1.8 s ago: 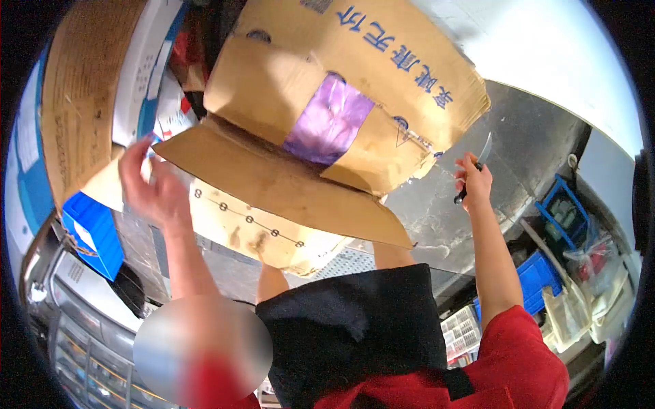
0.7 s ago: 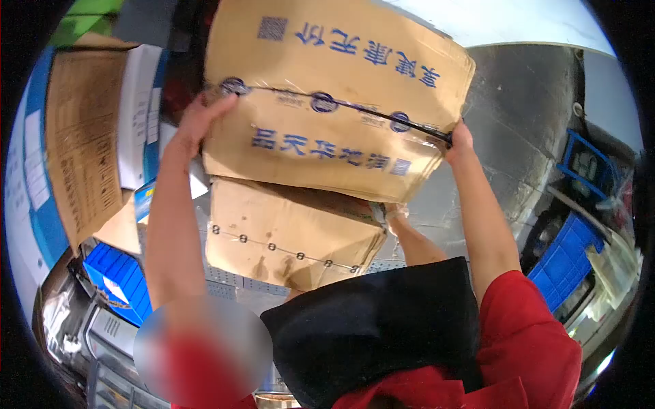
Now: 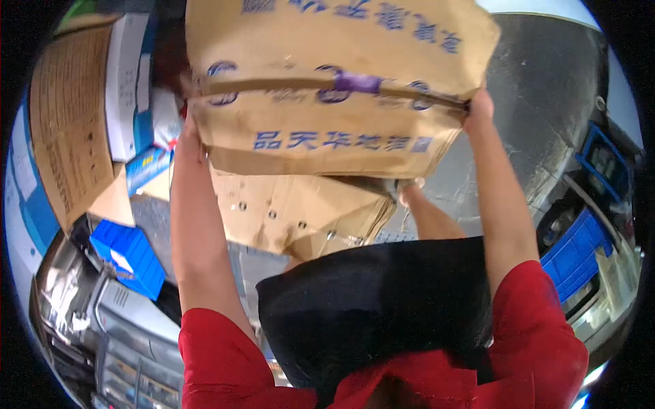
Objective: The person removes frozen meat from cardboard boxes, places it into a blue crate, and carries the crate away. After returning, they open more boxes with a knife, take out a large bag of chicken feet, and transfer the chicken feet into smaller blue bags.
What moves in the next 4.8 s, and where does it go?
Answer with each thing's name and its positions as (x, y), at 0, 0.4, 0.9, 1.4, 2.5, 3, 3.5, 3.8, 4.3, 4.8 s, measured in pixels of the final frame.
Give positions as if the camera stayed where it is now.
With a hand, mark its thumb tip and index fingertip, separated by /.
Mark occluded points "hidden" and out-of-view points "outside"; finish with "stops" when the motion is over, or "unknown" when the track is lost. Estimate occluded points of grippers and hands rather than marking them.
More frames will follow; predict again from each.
black-handled knife: hidden hidden hidden (419, 226) (435, 56) (313, 17) (413, 12) (452, 17) stops
cardboard box with blue lettering and purple liner: (333, 87) (302, 172) (273, 241) (278, 203) stops
left hand: (191, 78)/(232, 81) (191, 234)/(205, 216) (187, 270)/(202, 263) (171, 204)/(169, 206) (230, 161)/(190, 152) (230, 136)/(193, 147) (350, 68)/(335, 32) (381, 64)/(390, 33) (375, 59)/(380, 42) (385, 73)/(386, 61)
right hand: (470, 82)/(463, 83) (462, 118)/(446, 118) (391, 224)/(387, 224) (401, 223)/(400, 230) (448, 70)/(447, 68) (334, 34)/(335, 31) (503, 97)/(504, 95) (455, 40)/(462, 34) stops

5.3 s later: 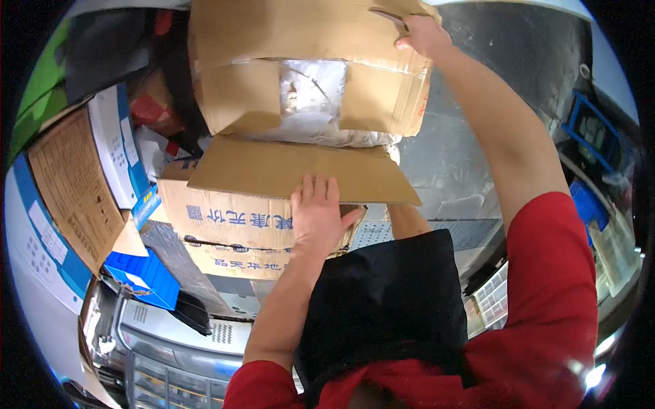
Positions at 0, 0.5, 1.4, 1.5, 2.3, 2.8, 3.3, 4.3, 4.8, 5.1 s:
black-handled knife: (396, 20) (348, 111) (330, 77) (283, 88) (362, 103) (341, 89) (214, 92) (178, 85) (125, 54) (160, 85)
plain brown cardboard box: (310, 94) (310, 100) (317, 96) (320, 99) (321, 105) (314, 83) (314, 76) stops
large clear bag of chicken feet: (311, 94) (311, 94) (317, 89) (323, 104) (321, 99) (312, 102) (314, 97) stops
left hand: (358, 209)/(331, 181) (358, 205)/(332, 177) (326, 138)/(317, 112) (347, 162)/(346, 132) (351, 167)/(337, 158) (236, 88)/(238, 92) (219, 176)/(207, 167) (230, 182)/(213, 169) (229, 179)/(215, 168) (219, 185)/(212, 175)
right hand: (401, 44)/(405, 29) (361, 108)/(352, 99) (330, 90)/(331, 76) (295, 95)/(285, 81) (369, 107)/(369, 97) (339, 107)/(350, 99) (206, 93)/(211, 104) (181, 67)/(172, 82) (110, 70)/(111, 75) (148, 93)/(158, 106)

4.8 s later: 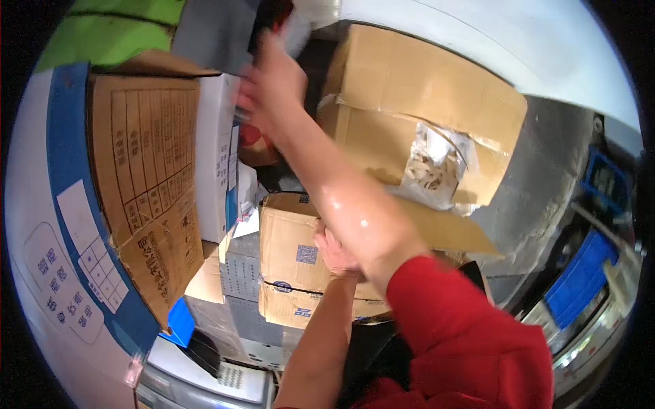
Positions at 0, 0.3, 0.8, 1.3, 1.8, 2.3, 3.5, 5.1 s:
black-handled knife: (287, 43) (349, 105) (502, 175) (501, 159) (538, 175) (515, 163) (480, 140) (593, 226)
plain brown cardboard box: (418, 138) (418, 138) (418, 138) (428, 132) (462, 135) (450, 146) (441, 154) (474, 164)
large clear bag of chicken feet: (435, 166) (435, 166) (435, 166) (435, 166) (435, 166) (435, 166) (442, 158) (530, 213)
left hand: (355, 228)/(338, 215) (357, 233)/(351, 222) (361, 232)/(353, 223) (406, 99)/(380, 98) (466, 31)/(462, 40) (472, 107)/(452, 69) (414, 144)/(411, 126) (504, 311)/(511, 304)
right hand: (259, 51)/(251, 59) (329, 107)/(336, 128) (508, 185)/(509, 180) (508, 166)/(504, 164) (544, 187)/(539, 183) (501, 194)/(500, 192) (467, 153)/(461, 145) (578, 230)/(578, 220)

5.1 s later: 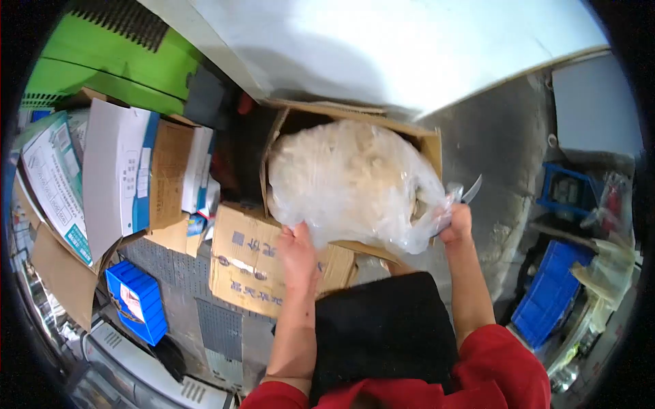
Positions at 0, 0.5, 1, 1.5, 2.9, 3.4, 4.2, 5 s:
black-handled knife: (466, 197) hidden outside outside hidden hidden hidden hidden
large clear bag of chicken feet: (353, 184) outside outside outside hidden hidden hidden hidden
left hand: (299, 223)/(307, 221) (181, 394)/(190, 393) outside outside unknown
right hand: (445, 203)/(442, 195) (578, 375)/(574, 354) outside outside unknown

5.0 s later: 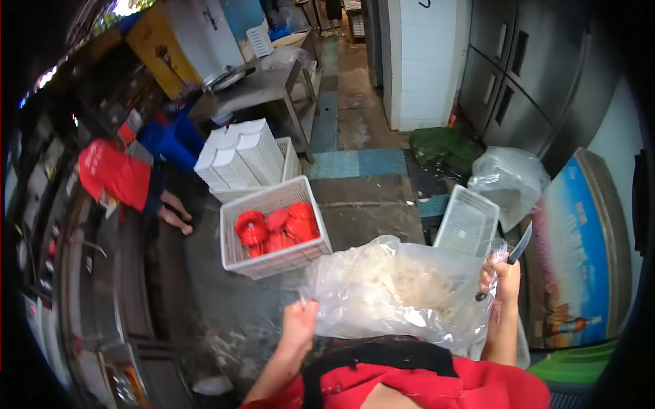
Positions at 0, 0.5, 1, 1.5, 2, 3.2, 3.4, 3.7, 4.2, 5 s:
black-handled knife: (515, 256) (430, 81) (380, 33) outside hidden (290, 23) (294, 18) (296, 4) stops
large clear bag of chicken feet: (397, 291) (366, 121) (350, 65) (330, 25) (296, 17) (288, 39) (287, 46) (286, 52) (286, 44) (282, 22)
left hand: (323, 301)/(327, 312) (325, 114)/(325, 121) (327, 55)/(328, 59) (308, 16)/(308, 18) (276, 1)/(276, 2) (272, 39)/(269, 41) (273, 38)/(270, 40) (268, 45)/(265, 47) (267, 35)/(267, 37) (274, 20)/(274, 22)
right hand: (491, 265)/(493, 260) (420, 86)/(420, 86) (373, 38)/(373, 38) (336, 1)/(338, 1) outside (289, 22)/(289, 23) (294, 18)/(293, 18) (296, 4)/(295, 4) (297, 23)/(289, 22) (265, 9)/(264, 9)

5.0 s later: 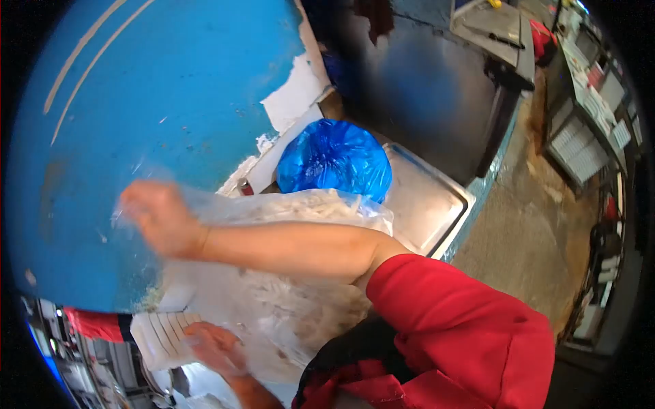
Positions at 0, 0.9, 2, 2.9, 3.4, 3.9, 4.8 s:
large clear bag of chicken feet: (281, 281) (301, 261) (301, 280) stops
small blue plastic bag: hidden (356, 149) (412, 154) (455, 223) (470, 202) (430, 196) (430, 196)
left hand: (199, 330)/(205, 327) (272, 341)/(263, 328) (401, 178)/(378, 159) (363, 179)/(371, 167) (478, 209)/(475, 181) (447, 291)/(440, 287) (394, 189)/(381, 168)
right hand: (131, 208)/(128, 205) (403, 198)/(388, 190) (424, 245)/(413, 243) (543, 206)/(546, 208) (513, 174)/(514, 170) (442, 170)/(416, 155) (478, 201)/(457, 205)

